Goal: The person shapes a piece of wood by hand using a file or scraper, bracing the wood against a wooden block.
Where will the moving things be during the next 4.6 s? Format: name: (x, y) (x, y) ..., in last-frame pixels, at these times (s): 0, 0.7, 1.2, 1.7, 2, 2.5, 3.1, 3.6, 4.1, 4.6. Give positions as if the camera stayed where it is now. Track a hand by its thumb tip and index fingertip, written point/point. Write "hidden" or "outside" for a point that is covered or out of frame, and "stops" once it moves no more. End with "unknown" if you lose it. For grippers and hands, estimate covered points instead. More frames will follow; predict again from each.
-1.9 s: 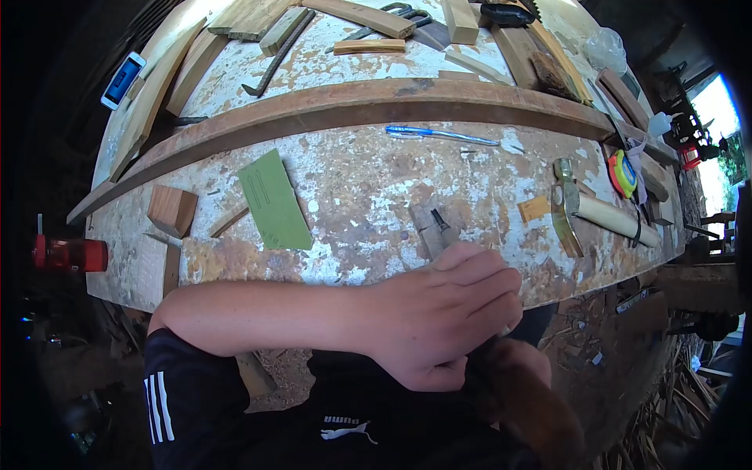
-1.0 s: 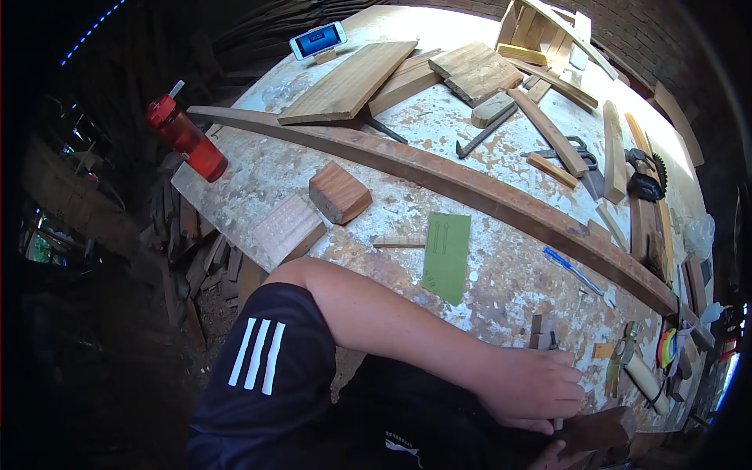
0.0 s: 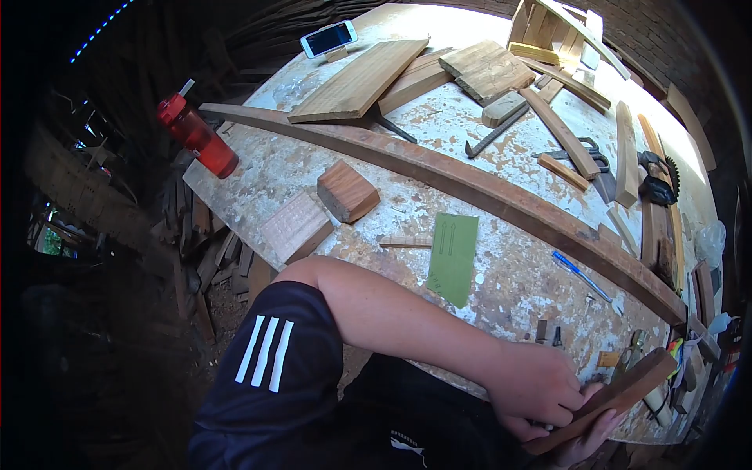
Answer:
right hand: (617, 412)/(622, 382) (616, 410)/(607, 386) (617, 412)/(612, 384) (615, 413)/(604, 390) (615, 413)/(603, 392) (615, 414)/(606, 390) (615, 413)/(601, 397) (615, 413)/(602, 396) (615, 415)/(607, 390) (615, 415)/(608, 388)

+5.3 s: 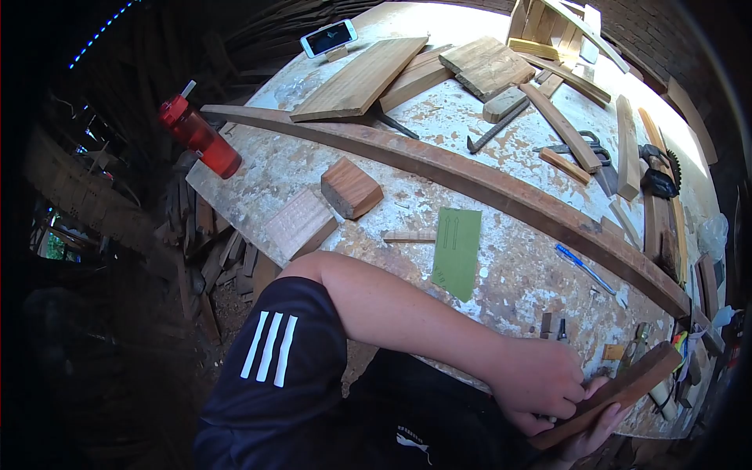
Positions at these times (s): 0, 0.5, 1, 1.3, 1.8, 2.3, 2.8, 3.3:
dark brown wooden stick: (611, 396) (612, 397) (612, 397) (611, 397) (612, 396) (625, 391) (627, 389) (615, 397)
right hand: (621, 406)/(617, 376) (620, 408)/(613, 381) (620, 408)/(608, 388) (620, 408)/(607, 389) (621, 409)/(613, 384) (623, 405)/(639, 373) (623, 405)/(633, 373) (618, 413)/(619, 380)

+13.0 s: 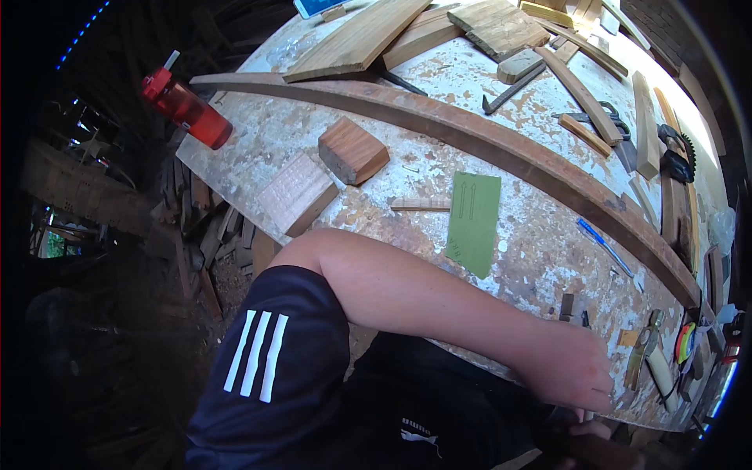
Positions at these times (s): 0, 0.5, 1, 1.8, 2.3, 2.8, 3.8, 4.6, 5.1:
dark brown wooden stick: hidden (630, 376) (632, 376) (624, 373) (606, 439) (570, 454) (562, 463) outside (568, 464)
metal chisel: (584, 364) (585, 363) (585, 363) (576, 371) (570, 379) (575, 368) (578, 369) (575, 367) (581, 343)
left hand: (575, 416)/(581, 397) (567, 415)/(575, 390) (565, 418)/(577, 390) (554, 429)/(569, 397) (557, 435)/(571, 408) (558, 416)/(578, 398) (558, 428)/(577, 397) (545, 439)/(576, 391) (552, 446)/(585, 387)

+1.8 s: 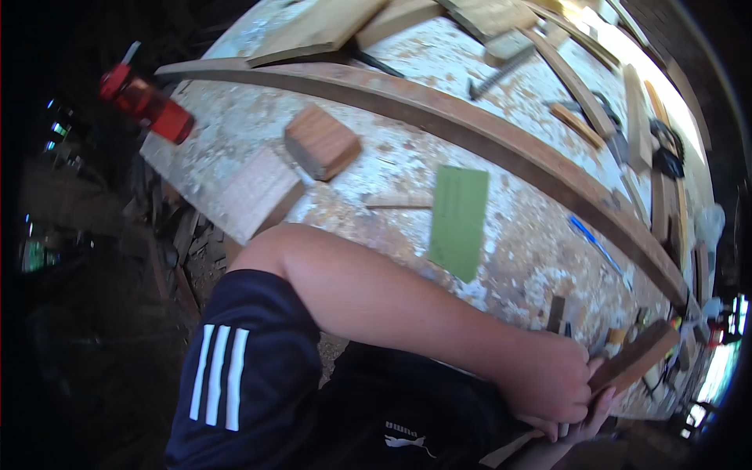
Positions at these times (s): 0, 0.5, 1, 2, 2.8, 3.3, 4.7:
dark brown wooden stick: (613, 374) (596, 438) (561, 453) (553, 460) outside (559, 460) (562, 450)
metal chisel: (566, 376) (560, 384) (566, 373) (569, 375) (565, 372) (574, 351) (567, 372)
left hand: (545, 433)/(560, 401) (549, 440)/(562, 414) (549, 421)/(569, 403) (550, 433)/(568, 403) (537, 444)/(567, 396) (544, 452)/(577, 394) (540, 462)/(570, 409)
right hand: (615, 392)/(618, 358) (573, 457)/(594, 414) (544, 455)/(556, 416) (514, 444)/(545, 414) (546, 452)/(544, 428) (525, 441)/(540, 427) (531, 447)/(552, 429)

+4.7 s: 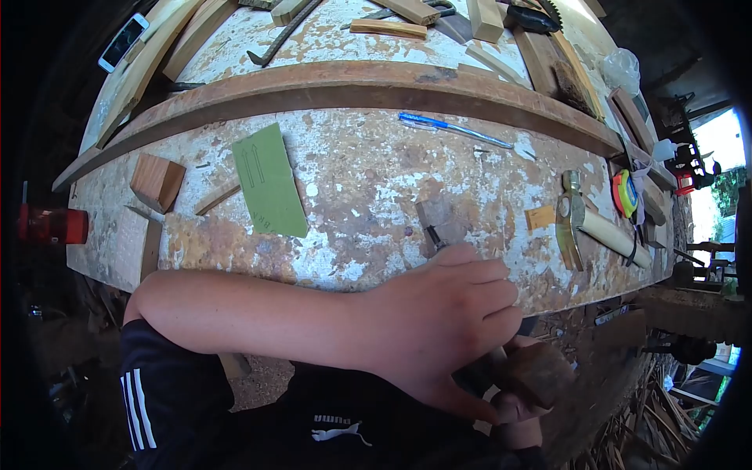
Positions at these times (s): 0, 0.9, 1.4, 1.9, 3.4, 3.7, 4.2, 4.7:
dark brown wooden stick: (531, 374) (476, 395) (501, 375) (541, 388) (515, 352) (544, 387) (515, 392) (512, 377)
metal chisel: (462, 288) (454, 294) (453, 276) (472, 284) (465, 266) (480, 281) (465, 283) (457, 288)
left hand: (483, 408)/(489, 333) (449, 371)/(476, 334) (436, 356)/(477, 327) (469, 352)/(488, 332) (477, 364)/(485, 320) (487, 368)/(494, 324) (457, 372)/(484, 337) (445, 368)/(474, 339)
right hand: (488, 383)/(507, 352) (461, 397)/(476, 361) (475, 394)/(492, 347) (488, 379)/(504, 351) (502, 371)/(513, 351) (498, 377)/(507, 360) (494, 392)/(501, 357) (487, 381)/(485, 352)

